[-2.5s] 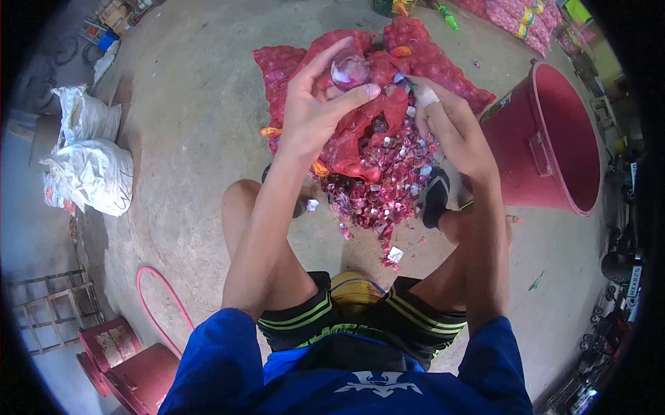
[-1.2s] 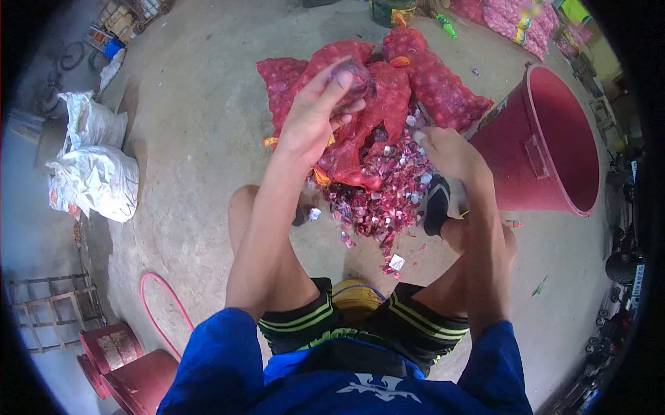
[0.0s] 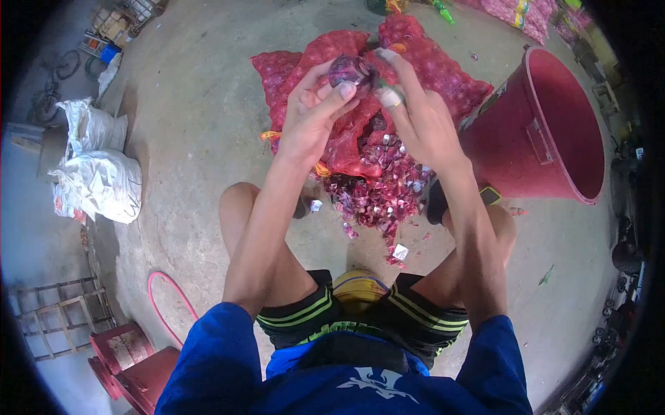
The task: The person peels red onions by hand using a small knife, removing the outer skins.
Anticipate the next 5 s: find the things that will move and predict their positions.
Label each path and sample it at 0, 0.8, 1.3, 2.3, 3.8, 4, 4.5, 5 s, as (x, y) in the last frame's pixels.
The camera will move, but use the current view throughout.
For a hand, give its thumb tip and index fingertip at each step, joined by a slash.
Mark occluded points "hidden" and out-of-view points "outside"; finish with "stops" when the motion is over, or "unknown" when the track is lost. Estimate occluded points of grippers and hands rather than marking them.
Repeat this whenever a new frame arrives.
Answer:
red onion: (350, 76) (350, 81) (360, 93) (335, 87) (338, 77) (336, 75) (342, 75) (333, 74)
small green-handled knife: (378, 83) (382, 98) (379, 100) (372, 104) hidden (375, 84) (378, 77) (367, 82)
left hand: (345, 84)/(340, 61) (352, 96)/(351, 71) (361, 109)/(361, 71) (351, 109)/(327, 52) (342, 98)/(335, 53) (338, 94)/(331, 54) (348, 98)/(336, 56) (341, 98)/(324, 54)
right hand: (382, 93)/(388, 59) (383, 109)/(368, 62) (403, 75)/(393, 48) (371, 111)/(360, 67) (404, 76)/(395, 62) (379, 97)/(372, 59) (380, 89)/(371, 50) (368, 99)/(357, 58)

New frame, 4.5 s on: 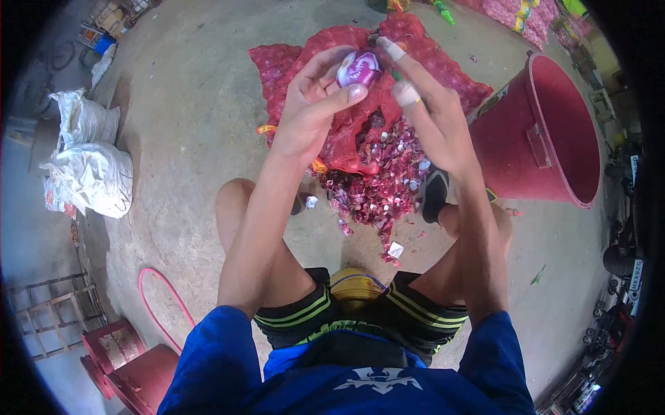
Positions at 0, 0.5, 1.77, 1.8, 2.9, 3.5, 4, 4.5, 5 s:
red onion: (359, 71) (349, 69) (355, 75) (356, 74) (354, 72) (346, 78) (349, 81) (345, 72) (357, 80)
small green-handled knife: (396, 75) (384, 79) (386, 81) (389, 83) (378, 78) (382, 91) (385, 72) (389, 96) (385, 88)
left hand: (364, 94)/(352, 50) (358, 94)/(339, 47) (365, 101)/(351, 48) (365, 102)/(352, 49) (347, 65)/(354, 58) (349, 78)/(347, 64) (352, 88)/(350, 62) (330, 66)/(335, 55) (346, 73)/(346, 62)
right hand: (397, 87)/(390, 47) (385, 97)/(375, 54) (392, 94)/(380, 54) (393, 92)/(382, 53) (384, 94)/(374, 57) (392, 105)/(379, 65) (392, 83)/(374, 58) (390, 102)/(375, 59) (398, 92)/(386, 54)

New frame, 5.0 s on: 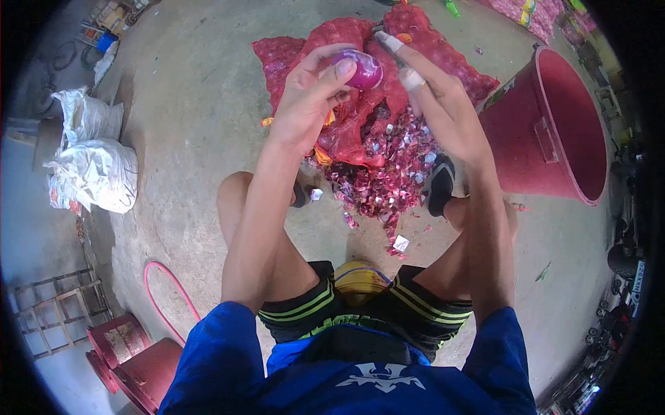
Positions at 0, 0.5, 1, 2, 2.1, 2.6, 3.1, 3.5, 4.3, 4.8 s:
red onion: (359, 70) (354, 69) (355, 60) (358, 50) (361, 50) (366, 54) (369, 58) (366, 54) (357, 63) (358, 63)
small green-handled knife: (388, 77) (384, 70) (388, 75) (383, 54) (386, 55) (400, 63) (397, 64) (395, 64) hidden hidden
left hand: (348, 62)/(348, 51) (335, 58)/(342, 51) (343, 57)/(350, 45) (351, 52)/(356, 43) (352, 53)/(356, 43) (357, 56)/(361, 34) (348, 53)/(365, 44) (348, 50)/(357, 33) (373, 75)/(348, 36) (376, 82)/(354, 41)
right hand: (402, 82)/(389, 43) (392, 89)/(374, 50) (391, 91)/(376, 52) (391, 67)/(381, 34) (391, 62)/(383, 32) (408, 76)/(401, 32) (413, 67)/(401, 39) (401, 80)/(392, 41) (410, 66)/(401, 34) (398, 76)/(388, 40)

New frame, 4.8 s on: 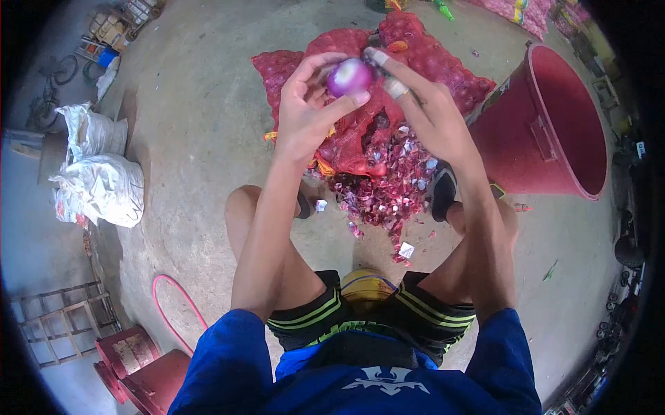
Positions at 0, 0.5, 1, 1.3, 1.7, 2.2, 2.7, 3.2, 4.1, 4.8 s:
red onion: (350, 79) (345, 71) (346, 66) (349, 68) (349, 70) (347, 76) (354, 64) (350, 68) (359, 72) (356, 78)
small green-handled knife: hidden (403, 76) (393, 78) (388, 95) (386, 95) (388, 96) (387, 90) (389, 88) (393, 91) (389, 97)
left hand: (368, 97)/(345, 58) (341, 79)/(348, 53) (322, 64)/(340, 51) (327, 63)/(339, 52) (326, 63)/(340, 52) (309, 57)/(349, 61) (369, 95)/(337, 46) (363, 90)/(337, 48) (340, 70)/(348, 54) (327, 59)/(359, 66)
right hand: (390, 88)/(378, 54) (408, 85)/(412, 54) (400, 94)/(396, 49) (389, 107)/(382, 52) (389, 109)/(383, 54) (394, 109)/(386, 57) (391, 102)/(387, 53) (394, 101)/(390, 51) (398, 106)/(390, 54) (393, 110)/(386, 62)

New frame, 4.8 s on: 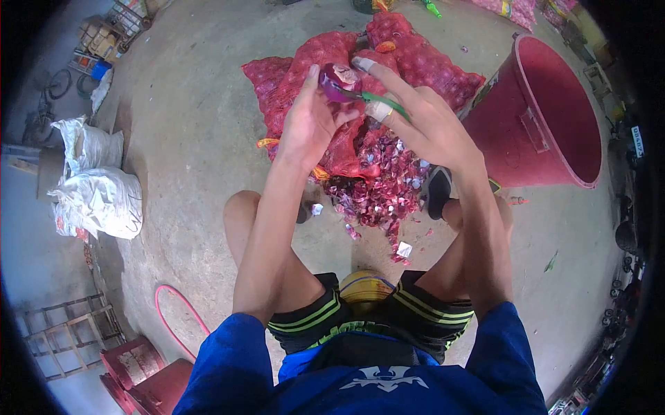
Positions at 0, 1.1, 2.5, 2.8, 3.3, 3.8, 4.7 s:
red onion: (340, 82) (345, 78) (346, 84) (348, 82) (355, 91) (337, 74) (338, 83)
left hand: (309, 66)/(342, 70) (344, 93)/(341, 62) (307, 72)/(353, 79) (309, 72)/(351, 76) (324, 80)/(354, 81) (341, 94)/(327, 49) (349, 109)/(329, 62)
right hand: (376, 111)/(367, 64) (384, 106)/(374, 56) (410, 74)/(395, 37) (380, 108)/(365, 58) (400, 73)/(390, 41) (387, 97)/(375, 49) (374, 102)/(372, 47)

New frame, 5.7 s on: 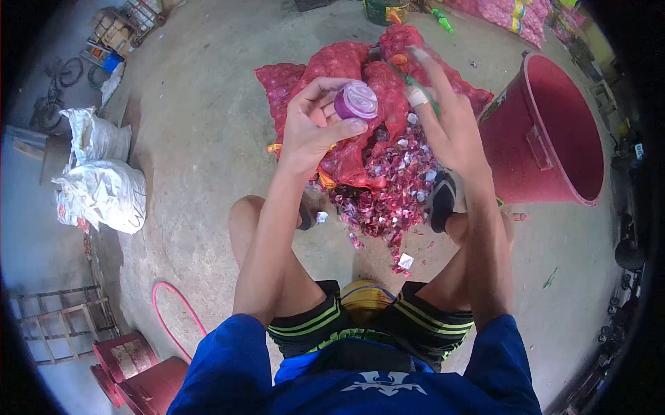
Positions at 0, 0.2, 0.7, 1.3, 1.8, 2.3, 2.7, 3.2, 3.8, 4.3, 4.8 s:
red onion: (356, 103) (362, 117) hidden hidden hidden hidden hidden hidden hidden hidden hidden
small green-handled knife: (412, 84) (407, 106) (392, 135) (423, 128) (448, 123) (445, 124) (438, 111) (379, 107) (374, 112) (370, 109) (377, 109)
red onion with dry skin: hidden hidden hidden hidden hidden (380, 142) (368, 126) (336, 90) (340, 98) (338, 86) (342, 96)
open red mesh onion sack: (372, 132) (372, 132) (372, 132) (394, 139) (400, 123) (393, 115) (366, 144) stops
left hand: (364, 127)/(347, 82) (366, 154)/(362, 93) (587, 113)/(590, 80) (385, 173)/(375, 157) (405, 161)/(397, 160) (376, 165)/(374, 148) (386, 131)/(374, 119) (363, 114)/(328, 63) (361, 129)/(332, 74) (363, 114)/(319, 68) (361, 126)/(332, 74)
right hand: (413, 91)/(423, 49) (409, 114)/(409, 85) (396, 144)/(396, 132) (458, 133)/(461, 122) (454, 132)/(450, 113) (452, 133)/(445, 110) (442, 121)/(439, 104) (392, 122)/(384, 77) (382, 128)/(378, 75) (383, 124)/(378, 72) (386, 124)/(379, 73)

